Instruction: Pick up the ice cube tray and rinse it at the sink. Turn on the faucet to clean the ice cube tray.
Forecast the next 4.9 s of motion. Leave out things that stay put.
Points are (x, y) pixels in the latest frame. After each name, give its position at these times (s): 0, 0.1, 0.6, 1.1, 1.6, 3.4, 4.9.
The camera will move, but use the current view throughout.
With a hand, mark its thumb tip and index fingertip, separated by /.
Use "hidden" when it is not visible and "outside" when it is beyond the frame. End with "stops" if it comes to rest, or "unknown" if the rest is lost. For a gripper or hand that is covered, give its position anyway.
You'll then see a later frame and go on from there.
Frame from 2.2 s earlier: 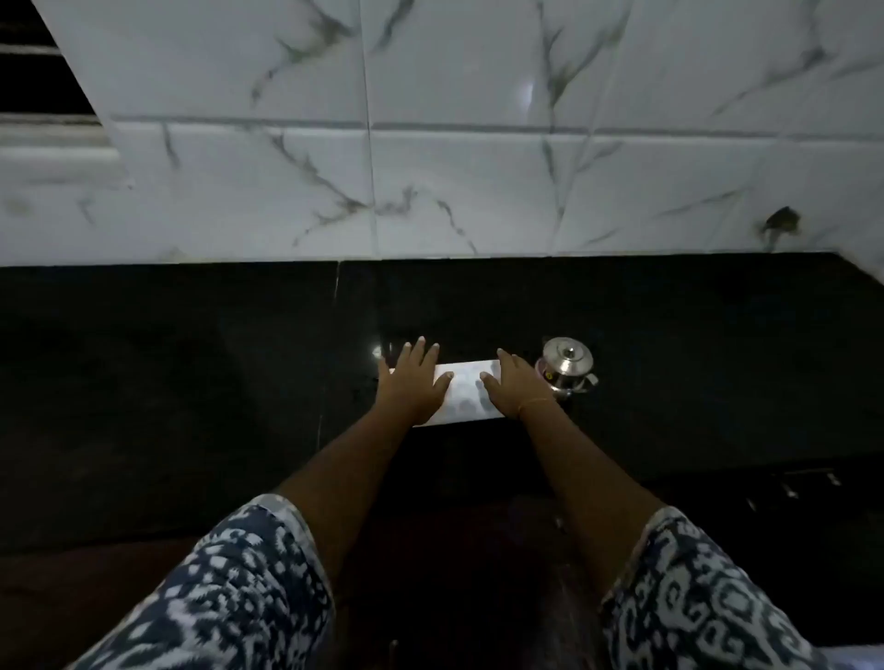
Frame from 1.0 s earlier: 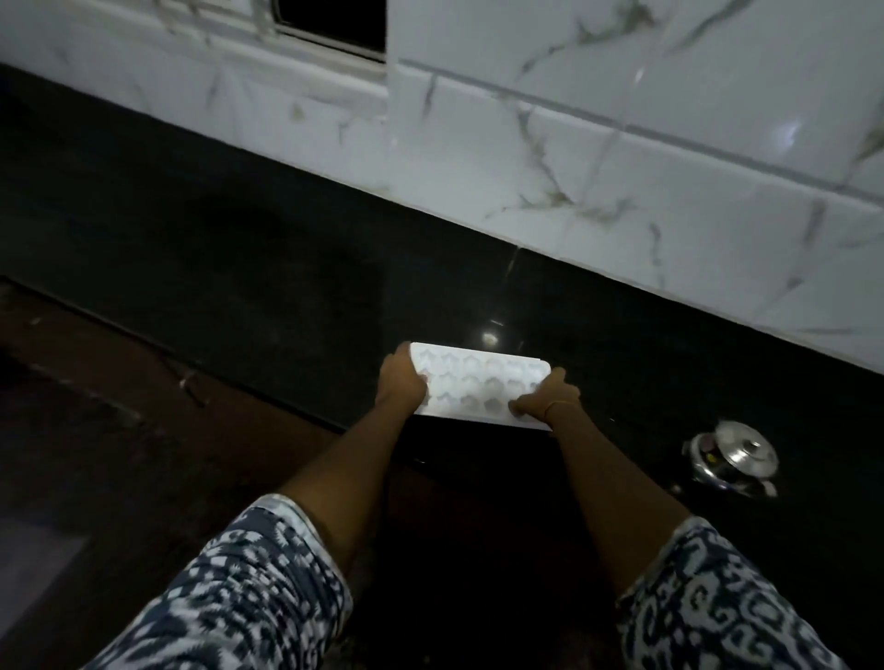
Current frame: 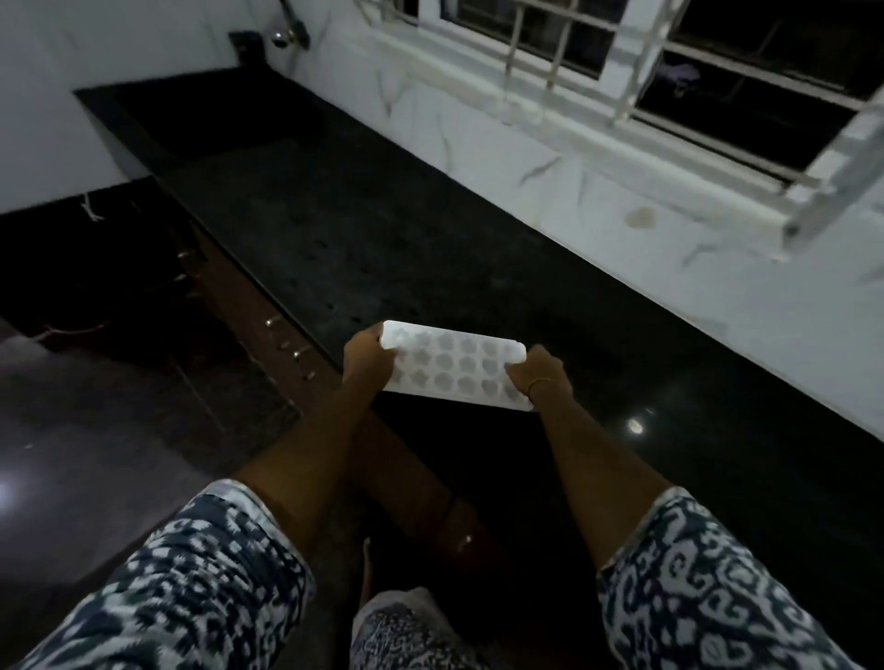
white ice cube tray: (454, 365) (433, 341) (318, 227) (239, 169) (224, 113) (254, 88) (250, 92)
round chrome faucet knob: (280, 39) (280, 39) (280, 39) (280, 39) (280, 39) (299, 45) (281, 35)
left hand: (392, 346)/(386, 334) (366, 318)/(363, 309) (259, 213)/(263, 208) (189, 150)/(192, 147) (191, 102)/(186, 107) (257, 58)/(265, 60) (254, 57)/(258, 68)
right hand: (506, 363)/(530, 358) (475, 330)/(500, 327) (356, 219)/(380, 220) (272, 161)/(296, 167) (253, 106)/(273, 111) (291, 38)/(303, 51) (234, 59)/(252, 74)

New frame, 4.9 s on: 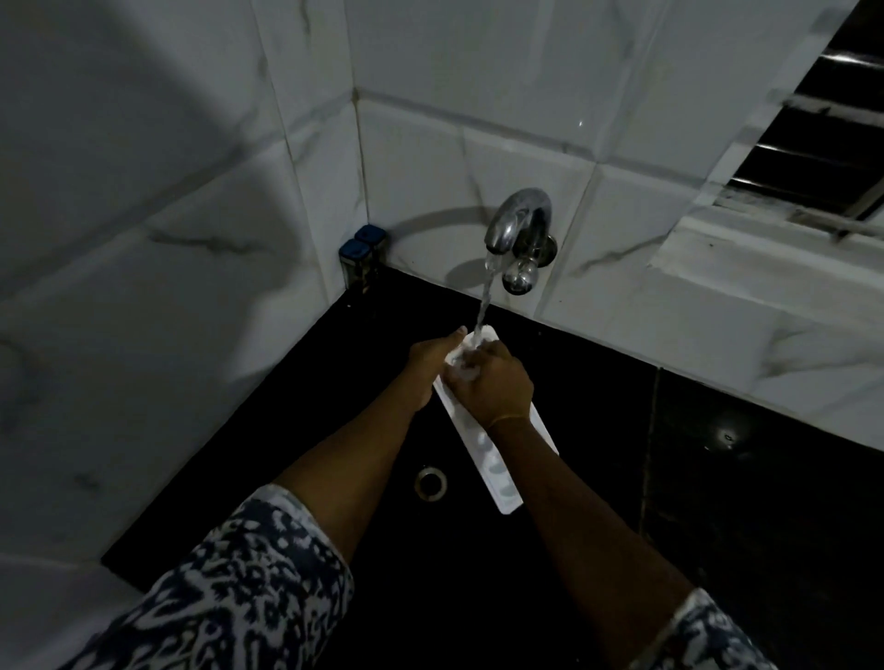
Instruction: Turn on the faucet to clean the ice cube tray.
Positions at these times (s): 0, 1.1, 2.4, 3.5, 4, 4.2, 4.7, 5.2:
white ice cube tray: (495, 414) (472, 404) (474, 406) (470, 408) (469, 402) (468, 405) (469, 377) (467, 364)
left hand: (460, 327)/(471, 344) (452, 298)/(474, 332) (450, 285)/(446, 317) (437, 299)/(443, 320) (430, 299)/(439, 320) (432, 298)/(446, 323) (442, 297)/(454, 318) (419, 286)/(443, 308)
right hand: (445, 359)/(463, 360) (452, 353)/(459, 334) (474, 365)/(496, 343) (454, 392)/(452, 367) (449, 389)/(449, 369) (456, 387)/(456, 382) (462, 373)/(465, 358) (449, 376)/(453, 357)

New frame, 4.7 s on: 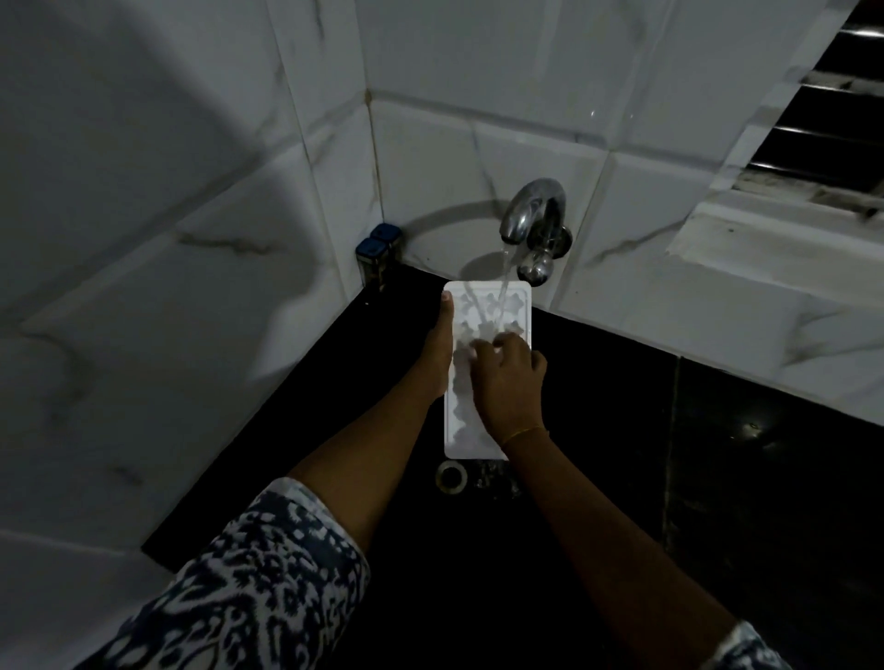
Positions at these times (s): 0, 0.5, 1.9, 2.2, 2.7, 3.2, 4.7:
white ice cube tray: (488, 369) (485, 356) (478, 341) (475, 335) (482, 322) (475, 323) (458, 293)
left hand: (458, 290)/(471, 311) (436, 280)/(460, 302) (429, 291)/(453, 314) (416, 290)/(439, 311) (431, 294)/(470, 309) (420, 297)/(450, 317) (403, 273)/(410, 300)
right hand: (480, 364)/(483, 350) (467, 368)/(471, 349) (470, 386)/(470, 362) (476, 384)/(473, 369) (476, 370)/(471, 346) (483, 392)/(478, 368) (486, 399)/(478, 364)

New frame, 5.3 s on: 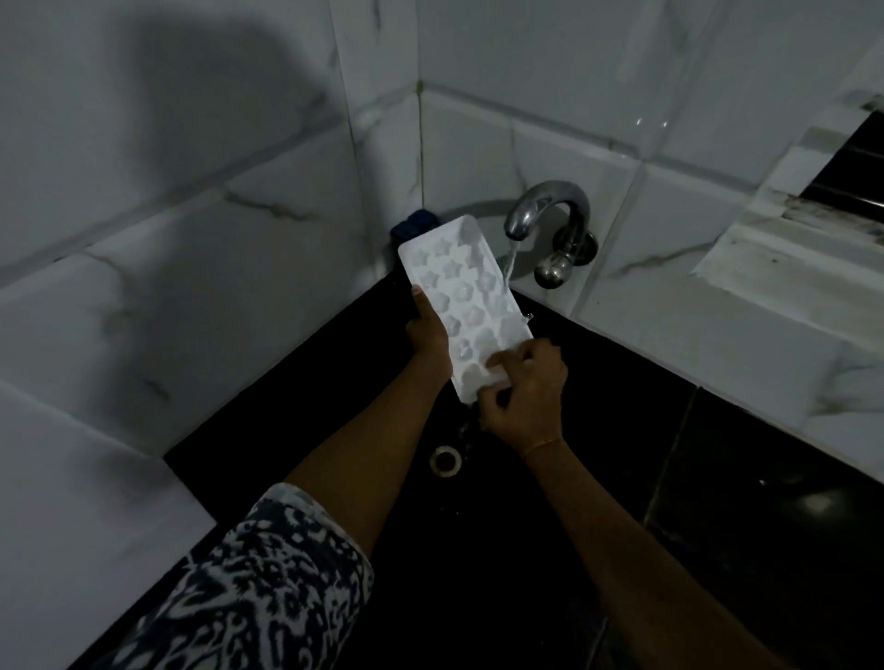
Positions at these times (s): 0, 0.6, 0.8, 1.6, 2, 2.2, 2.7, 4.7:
white ice cube tray: (466, 307) (485, 342) (481, 341) (489, 350) (493, 369) (492, 376) (490, 381) (483, 371)
left hand: (421, 282)/(430, 306) (439, 304)/(463, 315) (440, 303)/(459, 315) (453, 311)/(470, 324) (456, 327)/(476, 337) (455, 336)/(471, 342) (450, 342)/(461, 346) (486, 330)/(495, 344)
right hand: (488, 375)/(493, 354) (454, 317)/(475, 280) (455, 312)/(479, 276) (462, 365)/(468, 321) (465, 336)/(481, 297) (464, 350)/(467, 311) (465, 359)/(470, 318) (487, 339)/(489, 333)

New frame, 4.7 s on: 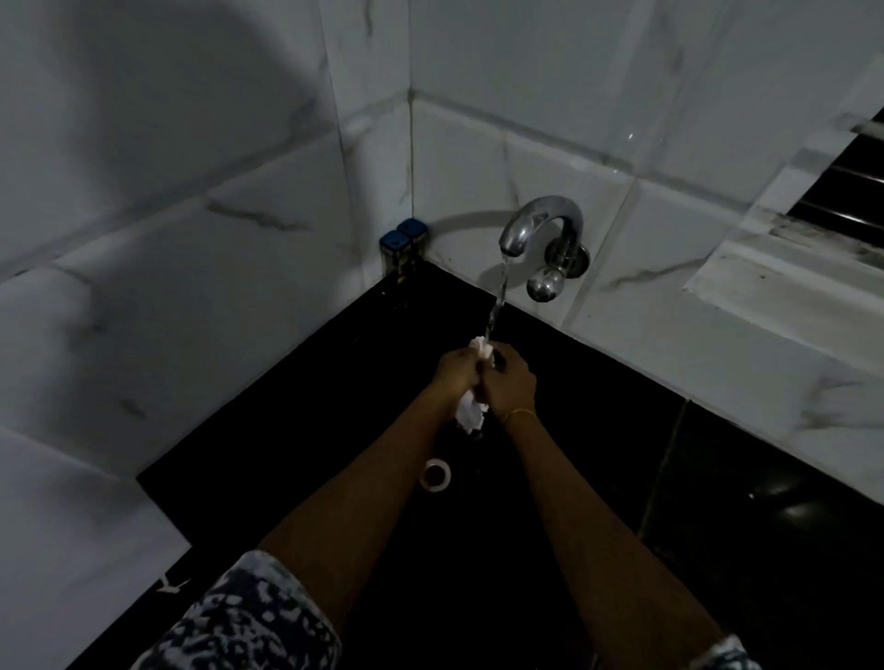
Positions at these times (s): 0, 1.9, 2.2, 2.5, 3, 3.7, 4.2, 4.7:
white ice cube tray: (475, 385) (508, 362) (499, 374) (490, 385) (511, 392) (503, 395) (486, 384) (480, 398)
left hand: (477, 344)/(486, 358) (417, 346)/(427, 358) (415, 339)/(424, 353) (422, 327)/(433, 344) (453, 339)/(461, 339) (448, 338)/(458, 351) (457, 350)/(456, 359) (481, 357)/(478, 370)

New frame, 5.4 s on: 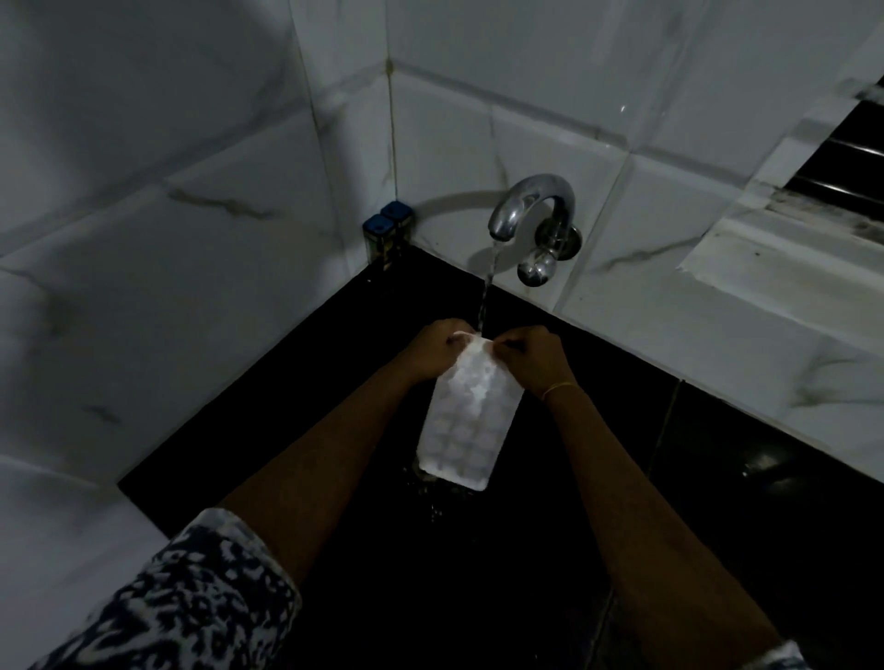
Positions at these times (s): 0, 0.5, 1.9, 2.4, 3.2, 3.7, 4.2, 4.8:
white ice cube tray: (471, 412) (480, 410) (479, 387) (481, 390) (465, 438) (456, 435) (461, 430) (466, 404)
left hand: (465, 343)/(466, 351) (460, 342)/(459, 354) (490, 328)/(433, 348) (443, 351)/(459, 353) (453, 368)/(461, 379) (445, 364)/(453, 373) (436, 360)/(449, 370) (420, 374)/(424, 379)
right hand: (497, 347)/(493, 348) (492, 339)/(497, 344) (487, 357)/(486, 366) (471, 384)/(466, 384) (493, 352)/(492, 353) (491, 358)/(494, 356) (505, 363)/(507, 355) (514, 380)/(511, 380)

